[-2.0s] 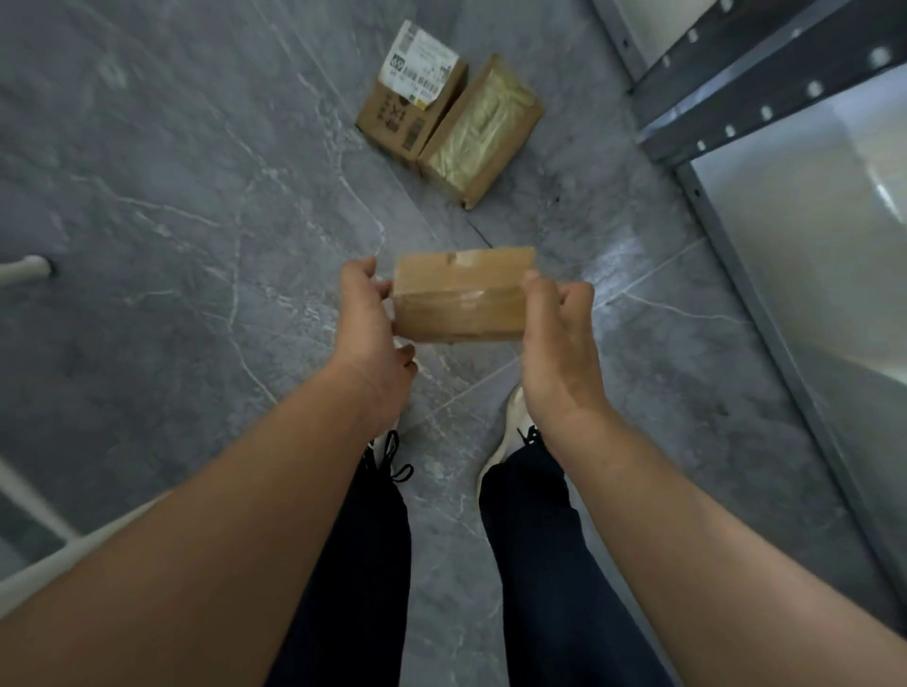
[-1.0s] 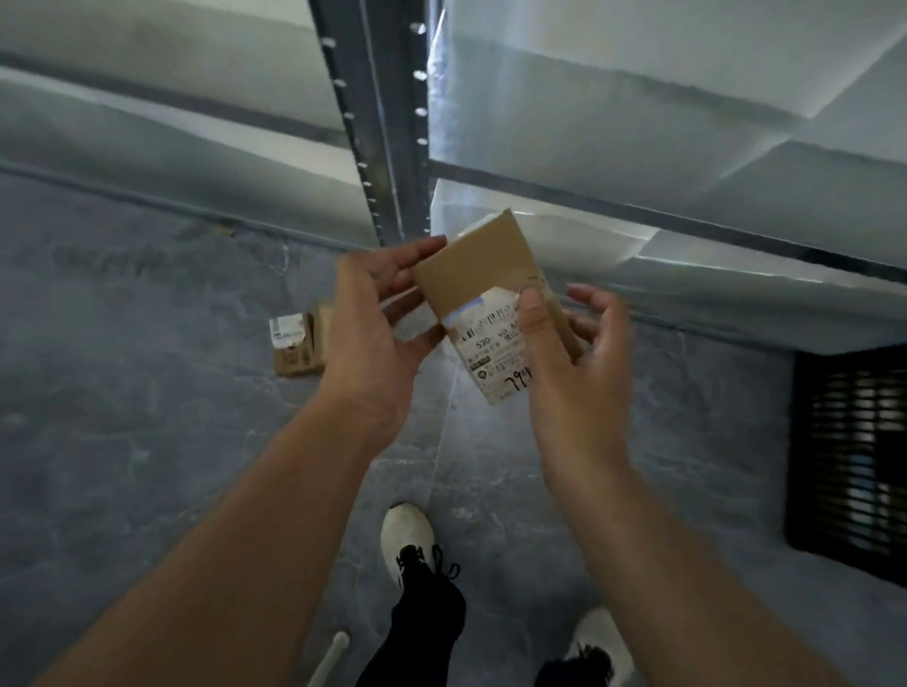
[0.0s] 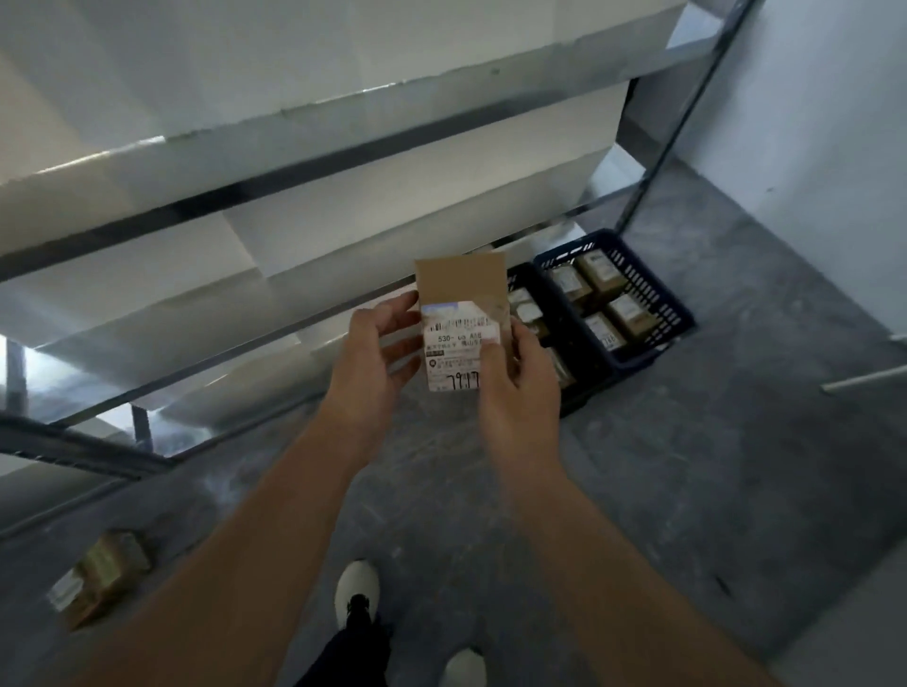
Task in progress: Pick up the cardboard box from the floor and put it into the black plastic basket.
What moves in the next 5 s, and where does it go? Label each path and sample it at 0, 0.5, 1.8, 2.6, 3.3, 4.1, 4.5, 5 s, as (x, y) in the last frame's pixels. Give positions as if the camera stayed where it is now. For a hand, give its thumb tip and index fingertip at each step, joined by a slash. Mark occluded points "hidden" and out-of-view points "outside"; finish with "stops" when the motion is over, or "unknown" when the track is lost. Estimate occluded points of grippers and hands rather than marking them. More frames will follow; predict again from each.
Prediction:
small cardboard box with handwritten number on label: (463, 322) (553, 267) (500, 308) (492, 316) (536, 259) hidden hidden hidden
left hand: (385, 307)/(424, 294) (516, 248)/(529, 245) (499, 301)/(502, 307) (488, 308)/(494, 315) (468, 233)/(470, 224) (2, 580)/(22, 499) outside outside
right hand: (491, 333)/(499, 311) (567, 273)/(579, 263) (511, 306)/(509, 307) (506, 313)/(498, 310) (501, 213)/(490, 237) (115, 411)/(83, 454) outside outside

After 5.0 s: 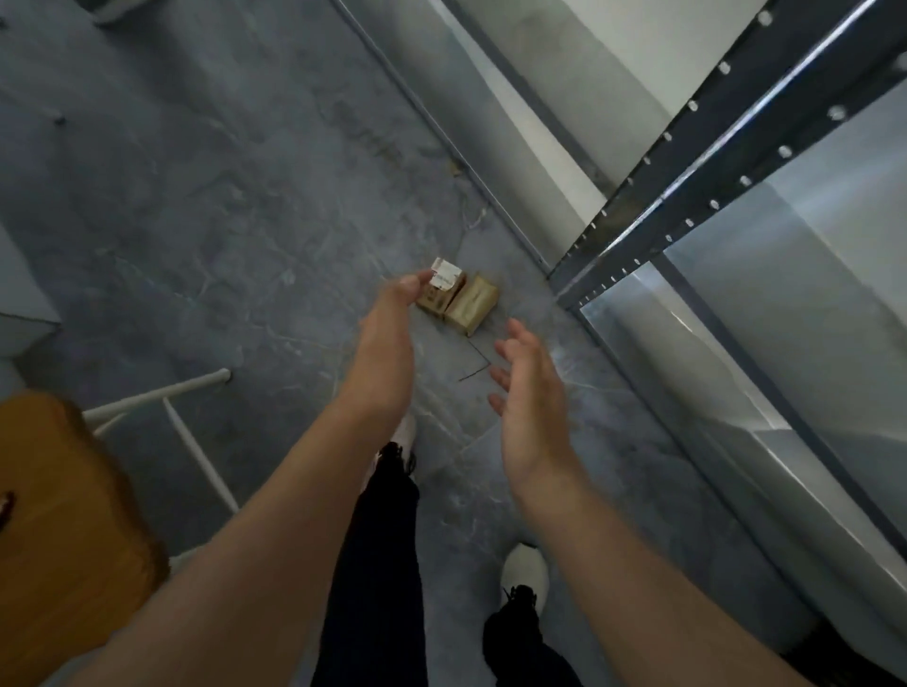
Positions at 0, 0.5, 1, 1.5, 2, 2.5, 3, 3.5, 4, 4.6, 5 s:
cardboard box with yellowish tape: (473, 303) (473, 303) (473, 303) (484, 297) (483, 271) (493, 250) (518, 232) (792, 23) hidden hidden hidden
left hand: (408, 283)/(445, 266) (456, 237)/(470, 240) (463, 278)/(472, 291) (454, 270)/(472, 279) (463, 240)/(473, 236) (483, 235)/(469, 214) (487, 196)/(491, 197) outside unknown
right hand: (508, 337)/(501, 307) (492, 268)/(491, 268) (484, 315)/(473, 314) (494, 302)/(483, 296) (489, 282)/(496, 266) (506, 260)/(496, 238) (546, 227)/(551, 216) unknown

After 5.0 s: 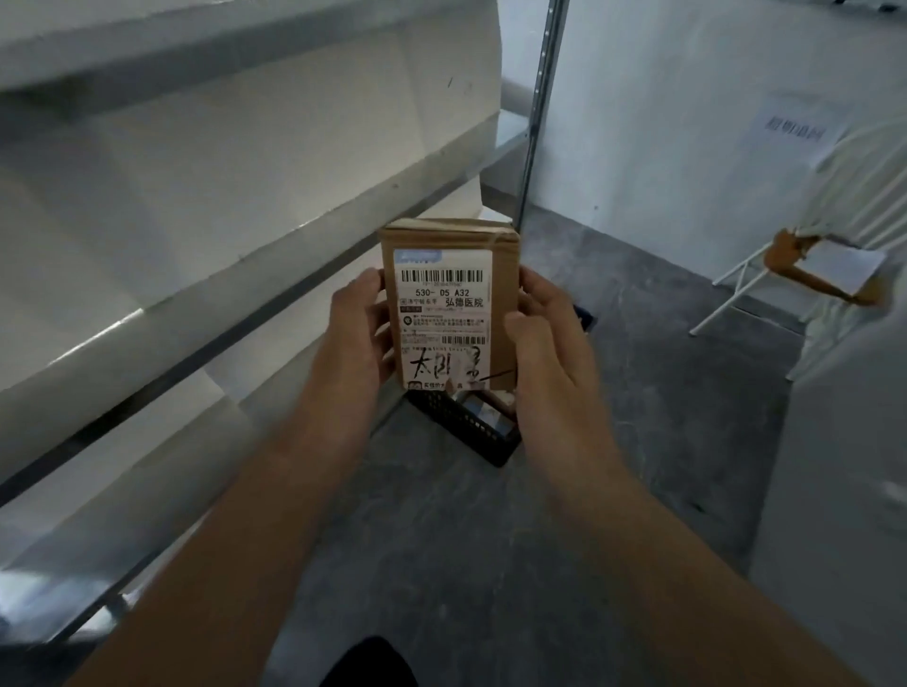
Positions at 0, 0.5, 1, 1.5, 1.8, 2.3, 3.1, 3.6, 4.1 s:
cardboard box with yellowish tape: (451, 306) (493, 244) (502, 292) (494, 354) (490, 379) (484, 398) stops
left hand: (367, 270)/(437, 275) (457, 228)/(498, 223) (479, 287)/(494, 288) (479, 358)/(497, 349) (473, 381)/(484, 378) (475, 392)/(484, 390) (466, 367)/(478, 365) (444, 295)/(448, 287) (378, 212)/(335, 220)
right hand: (519, 309)/(507, 259) (520, 260)/(515, 239) (520, 295)/(512, 284) (503, 353)/(492, 342) (501, 376)/(491, 370) (494, 392)/(489, 394) (476, 364)/(469, 368) (461, 285)/(443, 288) (419, 188)/(395, 199)

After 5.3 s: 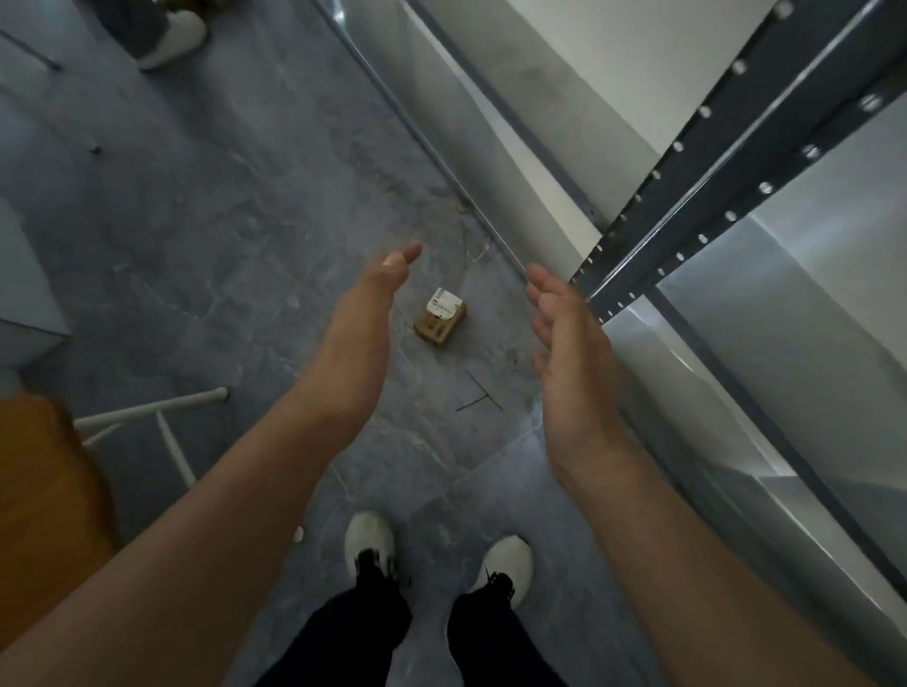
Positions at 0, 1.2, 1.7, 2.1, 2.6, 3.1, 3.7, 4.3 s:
printed cardboard box with 69 label: (441, 317) (441, 317) (452, 299) (455, 239) outside hidden hidden hidden
left hand: (397, 250)/(427, 232) (424, 286)/(433, 293) (428, 260)/(440, 274) (405, 200)/(434, 211) unknown
right hand: (544, 296)/(526, 256) (442, 319)/(465, 321) (442, 297)/(444, 289) (445, 245)/(465, 224) unknown

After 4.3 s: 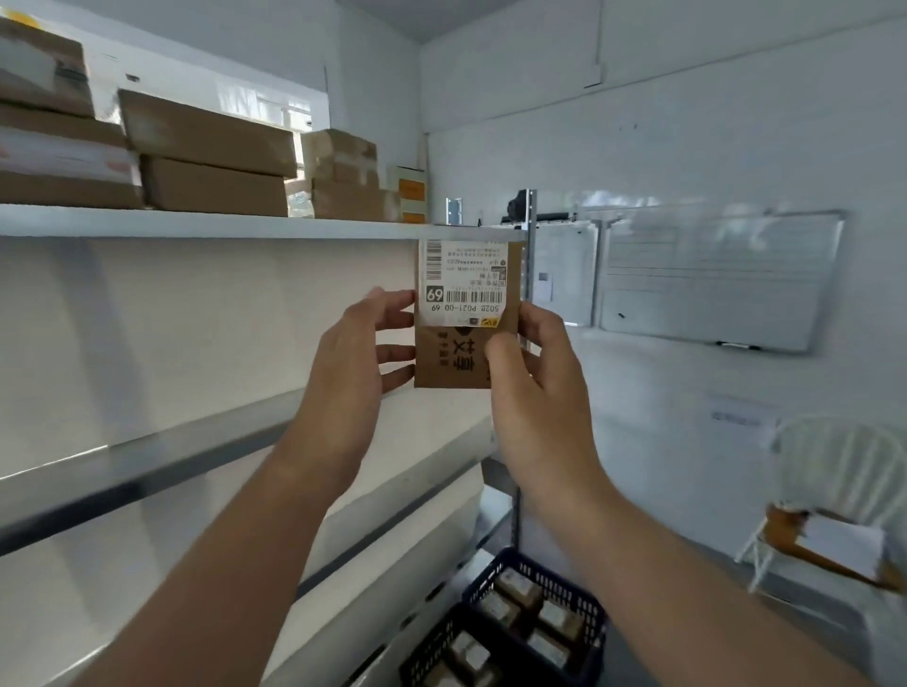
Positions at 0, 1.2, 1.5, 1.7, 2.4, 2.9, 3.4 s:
printed cardboard box with 69 label: (468, 313) (552, 359) (547, 392) (540, 433) (504, 602) (508, 659) outside
left hand: (371, 285)/(421, 289) (522, 347)/(530, 349) (523, 385)/(531, 386) (521, 428)/(527, 428) (484, 604)/(494, 600) (491, 660)/(501, 655) outside/(512, 686)
right hand: (495, 326)/(493, 296) (571, 357)/(562, 343) (564, 390)/(552, 380) (552, 430)/(542, 424) (515, 596)/(505, 592) (517, 651)/(508, 648) (524, 681)/(524, 682)

